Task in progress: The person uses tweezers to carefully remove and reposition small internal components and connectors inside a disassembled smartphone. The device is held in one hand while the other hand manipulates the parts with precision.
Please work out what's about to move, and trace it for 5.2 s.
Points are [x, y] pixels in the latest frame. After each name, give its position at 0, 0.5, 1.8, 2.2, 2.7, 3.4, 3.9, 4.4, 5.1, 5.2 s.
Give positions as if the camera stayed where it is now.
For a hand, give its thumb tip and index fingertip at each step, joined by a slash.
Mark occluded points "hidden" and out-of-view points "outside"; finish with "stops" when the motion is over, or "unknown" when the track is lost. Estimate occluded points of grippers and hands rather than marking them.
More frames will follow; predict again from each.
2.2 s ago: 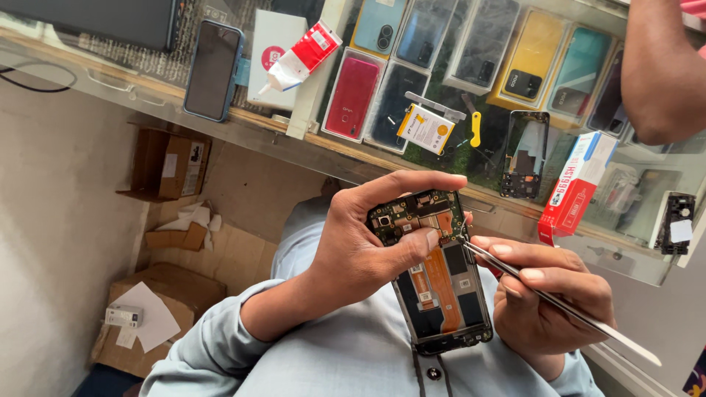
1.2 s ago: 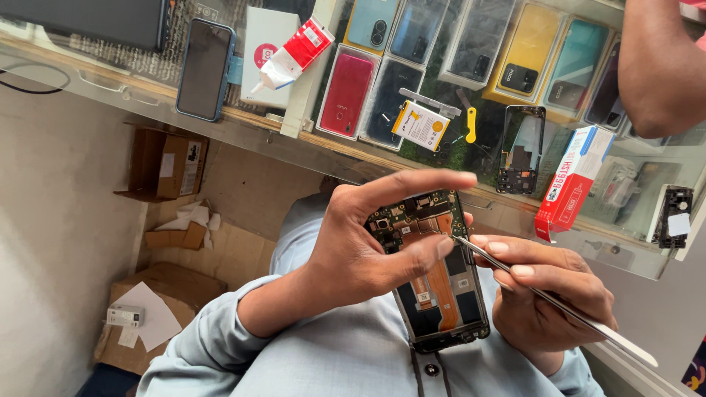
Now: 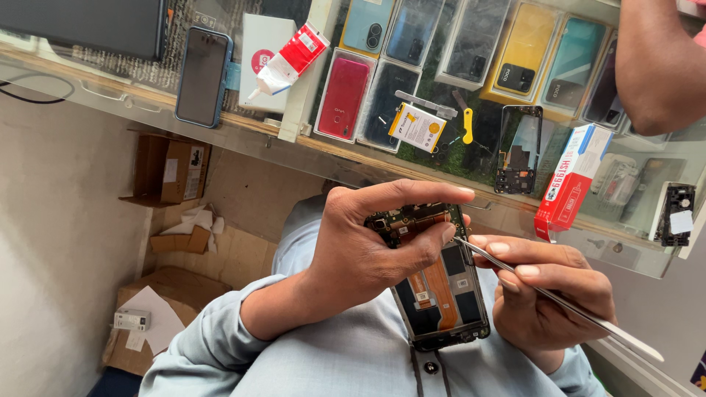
metal tweezers: [556, 298] [555, 300] [547, 312] [542, 318] [543, 319] [545, 316] [562, 314] [566, 291] [570, 293] [574, 296]
left hand: [444, 228]/[464, 195] [447, 228]/[463, 195] [448, 238]/[460, 197] [446, 232]/[458, 201] [445, 232]/[459, 200] [443, 232]/[460, 200] [448, 236]/[463, 203] [442, 233]/[464, 198] [443, 246]/[463, 204] [453, 246]/[461, 207]
right hand: [513, 274]/[533, 262] [509, 271]/[534, 262] [500, 276]/[529, 268] [492, 281]/[524, 277] [491, 282]/[525, 276] [499, 282]/[531, 274] [510, 275]/[540, 268] [519, 271]/[539, 256] [518, 268]/[534, 259] [517, 268]/[532, 259]

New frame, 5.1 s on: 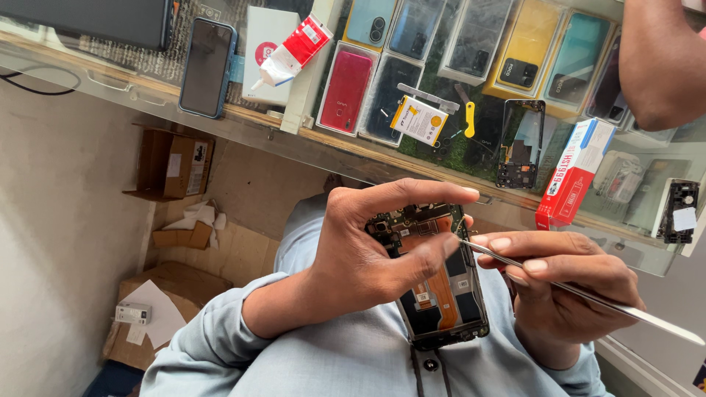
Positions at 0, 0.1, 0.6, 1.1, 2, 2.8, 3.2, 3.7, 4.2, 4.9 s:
metal tweezers: [575, 290] [578, 293] [579, 294] [530, 209] [525, 214] [522, 216] [515, 222] [506, 214] [507, 214] [520, 230]
left hand: [446, 241]/[467, 198] [456, 241]/[464, 202] [453, 231]/[467, 195] [458, 233]/[474, 196] [441, 233]/[475, 173] [451, 240]/[464, 155] [458, 236]/[469, 188] [455, 242]/[468, 197] [456, 242]/[466, 203] [468, 263]/[465, 237]
right hand: [522, 264]/[539, 255] [521, 264]/[536, 255] [526, 267]/[547, 254] [498, 246]/[498, 213] [474, 243]/[488, 217] [470, 245]/[489, 222] [472, 252]/[488, 222] [465, 250]/[492, 240] [477, 256]/[498, 240] [478, 258]/[488, 247]

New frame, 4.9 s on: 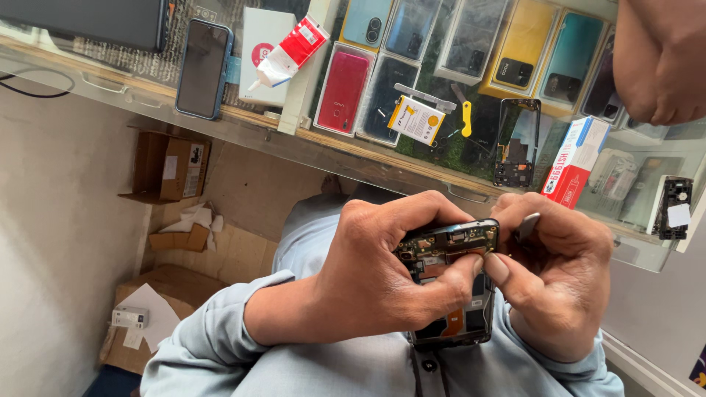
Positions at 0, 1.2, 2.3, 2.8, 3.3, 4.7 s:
opened smartphone with exposed circuit board: [448, 280] [455, 289] [458, 298] [458, 301] [455, 295] [421, 227]
metal tweezers: [524, 229] [574, 241] [579, 273] [589, 267] [587, 254] [501, 169]
left hand: [474, 263]/[470, 237] [490, 276]/[477, 252] [500, 290]/[491, 260] [498, 291]/[486, 266] [487, 288]/[486, 261] [445, 187]/[437, 174]
right hand: [482, 258]/[492, 246] [511, 260]/[514, 246] [515, 270]/[520, 257] [512, 274]/[517, 262] [505, 269]/[514, 258] [471, 186]/[466, 180]

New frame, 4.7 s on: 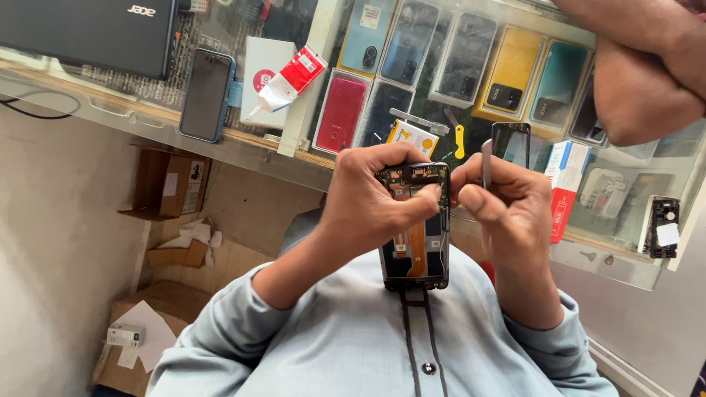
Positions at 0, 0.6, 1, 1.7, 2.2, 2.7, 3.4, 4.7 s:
metal tweezers: [487, 172] [484, 176] [490, 178] [485, 175] [492, 179] [482, 176] [488, 202] [495, 233]
left hand: [436, 189]/[429, 178] [436, 198]/[434, 179] [439, 198]/[435, 182] [438, 199]/[433, 185] [432, 193]/[427, 180] [429, 191]/[424, 180] [433, 191]/[434, 173] [422, 185]/[423, 157]
right hand: [460, 188]/[456, 184] [450, 202]/[455, 188] [455, 204]/[456, 184] [449, 203]/[451, 188] [459, 210]/[459, 190] [449, 211]/[449, 196] [449, 200]/[452, 187] [448, 233]/[460, 196]

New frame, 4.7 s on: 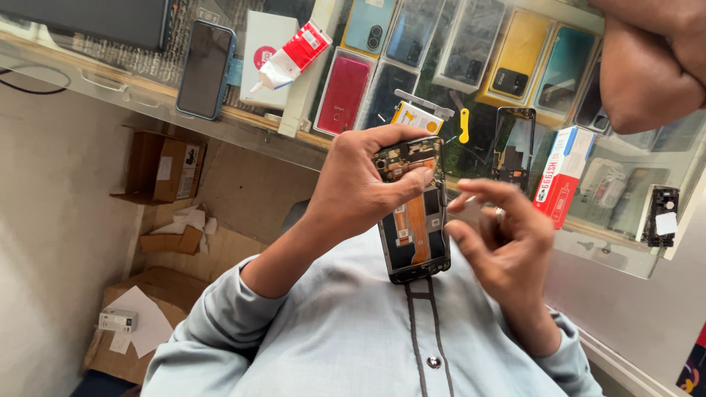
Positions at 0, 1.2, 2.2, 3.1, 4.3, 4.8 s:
metal tweezers: [502, 224] [465, 209] [461, 194] [463, 199] [456, 219] [477, 221]
left hand: [429, 173]/[431, 145] [433, 166]/[432, 130] stops
right hand: [453, 223]/[467, 186] [452, 205]/[459, 196] [444, 204]/[450, 199] [445, 211]/[449, 199] [449, 242]/[456, 207] [448, 236]/[454, 229]

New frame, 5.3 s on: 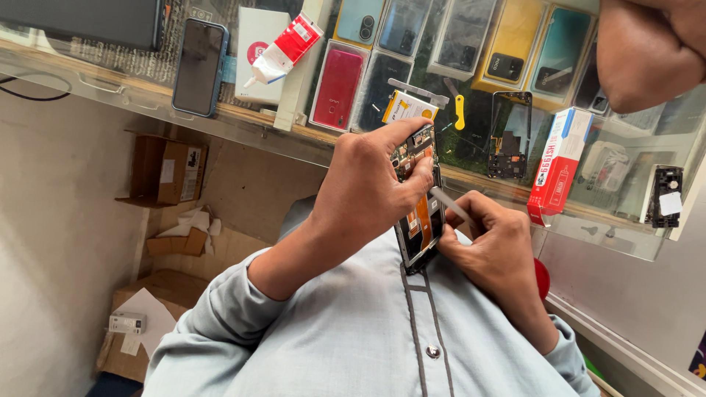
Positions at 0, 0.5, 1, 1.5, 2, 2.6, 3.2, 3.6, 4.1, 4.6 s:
opened smartphone with exposed circuit board: [418, 201] [407, 193] [403, 193] [411, 195] [426, 199] [428, 218] [429, 220] [427, 221] [426, 223] [427, 228]
metal tweezers: [455, 207] [481, 206] [476, 215] [468, 195] [551, 180] [520, 170] [510, 169] [506, 168] [504, 184] [544, 196]
left hand: [431, 158]/[432, 121] [408, 152]/[409, 118] [411, 151]/[411, 117] [420, 154]/[421, 118] [441, 160]/[449, 123] [447, 178]/[458, 140] [449, 180]/[461, 147] [446, 182]/[455, 149] [448, 188]/[455, 152] [455, 197]/[461, 164]
right hand: [445, 229]/[453, 223] [458, 221]/[452, 212] [453, 220]/[457, 218] [449, 224]/[453, 219] [495, 186]/[498, 172] [467, 177]/[474, 166] [465, 184]/[466, 176] [459, 186]/[460, 175] [455, 183]/[464, 175] [481, 194]/[487, 182]

